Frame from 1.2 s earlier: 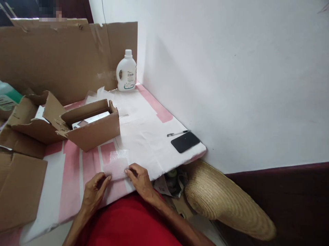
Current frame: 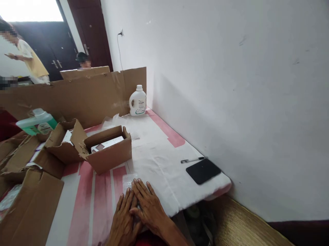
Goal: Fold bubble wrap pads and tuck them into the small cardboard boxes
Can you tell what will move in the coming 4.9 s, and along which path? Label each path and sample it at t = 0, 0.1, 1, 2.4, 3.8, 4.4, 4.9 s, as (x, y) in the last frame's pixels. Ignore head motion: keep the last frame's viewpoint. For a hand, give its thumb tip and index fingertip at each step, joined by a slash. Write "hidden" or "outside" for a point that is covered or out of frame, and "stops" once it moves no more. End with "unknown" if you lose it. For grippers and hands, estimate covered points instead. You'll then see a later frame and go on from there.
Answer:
clear bubble wrap sheet: (131, 187) (131, 184) (122, 123) (104, 145) (123, 129) (166, 107) (167, 105)
small open cardboard box: (107, 150) (107, 150) (107, 150) (107, 150) (119, 132) (165, 114) (166, 111)
left hand: (137, 213)/(137, 194) (135, 211)/(136, 194) (110, 193)/(111, 184) (81, 156)/(76, 153) unknown
right hand: (131, 206)/(131, 184) (133, 204)/(133, 183) (126, 127)/(124, 130) (135, 129)/(133, 127) (136, 151)/(147, 135) (166, 130)/(174, 125) (168, 125)/(174, 121)

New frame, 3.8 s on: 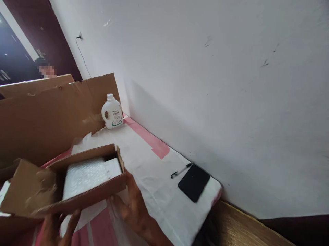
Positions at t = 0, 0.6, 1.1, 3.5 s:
clear bubble wrap sheet: (85, 177) (142, 120) (143, 117) (139, 120)
small open cardboard box: (80, 183) (142, 130) (143, 124) (142, 128)
right hand: (113, 198)/(125, 169) (147, 146)/(154, 138) (149, 138)/(153, 131) (108, 173)/(113, 160)

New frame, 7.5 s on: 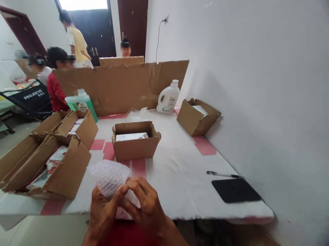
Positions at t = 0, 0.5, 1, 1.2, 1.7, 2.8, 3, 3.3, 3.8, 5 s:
clear bubble wrap sheet: (114, 182) (124, 190) (136, 196) (141, 200) (130, 197) (123, 190) (136, 194) (136, 195) (134, 187) (138, 194)
left hand: (125, 189)/(120, 187) (127, 191)/(123, 195) (131, 198)/(128, 193) (128, 194)/(124, 178) (133, 186)/(126, 188) (149, 156)/(149, 156) (159, 173)/(162, 170) (152, 200)/(151, 180) (131, 191)/(133, 176) (102, 214)/(112, 194)
right hand: (121, 200)/(122, 189) (137, 192)/(126, 184) (145, 178)/(143, 185) (152, 173)/(150, 183) (148, 182)/(157, 174) (156, 199)/(153, 198) (161, 200)/(161, 196) (168, 209)/(167, 217) (119, 191)/(123, 171) (180, 215)/(169, 192)

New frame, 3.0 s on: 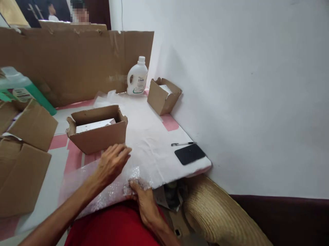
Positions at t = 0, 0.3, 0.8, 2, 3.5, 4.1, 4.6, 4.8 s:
clear bubble wrap sheet: (105, 183) (110, 182) (108, 175) (112, 180) (107, 179) (107, 175) (113, 172) (117, 169)
left hand: (128, 157)/(130, 153) (126, 182)/(124, 164) (106, 179)/(106, 165) (76, 210)/(82, 190) (106, 192)/(106, 174) (85, 197)/(84, 181) (91, 204)/(94, 194) (97, 209)/(103, 198)
right hand: (131, 181)/(133, 176) (138, 186)/(139, 192) (89, 185)/(92, 163) (151, 185)/(141, 170) (98, 202)/(102, 172) (129, 176)/(135, 156) (133, 165)/(133, 166) (140, 157)/(136, 155)

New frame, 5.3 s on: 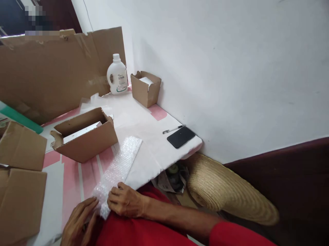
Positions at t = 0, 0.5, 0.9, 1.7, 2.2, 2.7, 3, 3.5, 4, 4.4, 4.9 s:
clear bubble wrap sheet: (117, 174) (118, 170) (127, 157) (129, 154) (130, 150) (133, 154) (135, 155) (135, 152) (134, 152) (140, 156) (74, 119)
left hand: (94, 213)/(99, 203) (99, 177)/(97, 166) (121, 162)/(113, 153) (136, 178)/(134, 162) (121, 168)/(130, 165) (125, 162)/(130, 153) (137, 168)/(138, 154) (137, 169)/(138, 155) (133, 165)/(137, 156) (133, 160)/(136, 152) (85, 155)/(73, 143)
right hand: (109, 205)/(113, 204) (127, 167)/(125, 170) (136, 146)/(135, 151) (128, 158)/(128, 142) (134, 175)/(131, 162) (138, 155)/(138, 155) (142, 149)/(143, 140) (132, 156)/(135, 140) (135, 150)/(134, 141) (139, 155)/(134, 153) (80, 120)/(78, 122)

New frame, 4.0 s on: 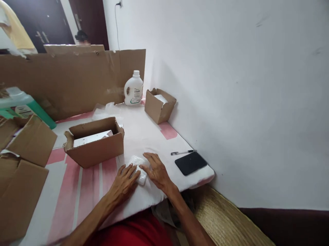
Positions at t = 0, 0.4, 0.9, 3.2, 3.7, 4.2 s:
small open cardboard box: (95, 142) (95, 142) (95, 142) (97, 142) (159, 124) (178, 123)
clear bubble wrap sheet: (138, 169) (145, 175) (90, 125) (110, 138) (162, 119) (181, 114)
left hand: (135, 182)/(140, 173) (136, 178)/(141, 170) (90, 162)/(83, 148) unknown
right hand: (140, 167)/(140, 156) (143, 174)/(139, 170) (95, 127)/(92, 129) (120, 159)/(136, 143) (168, 141)/(178, 135) unknown

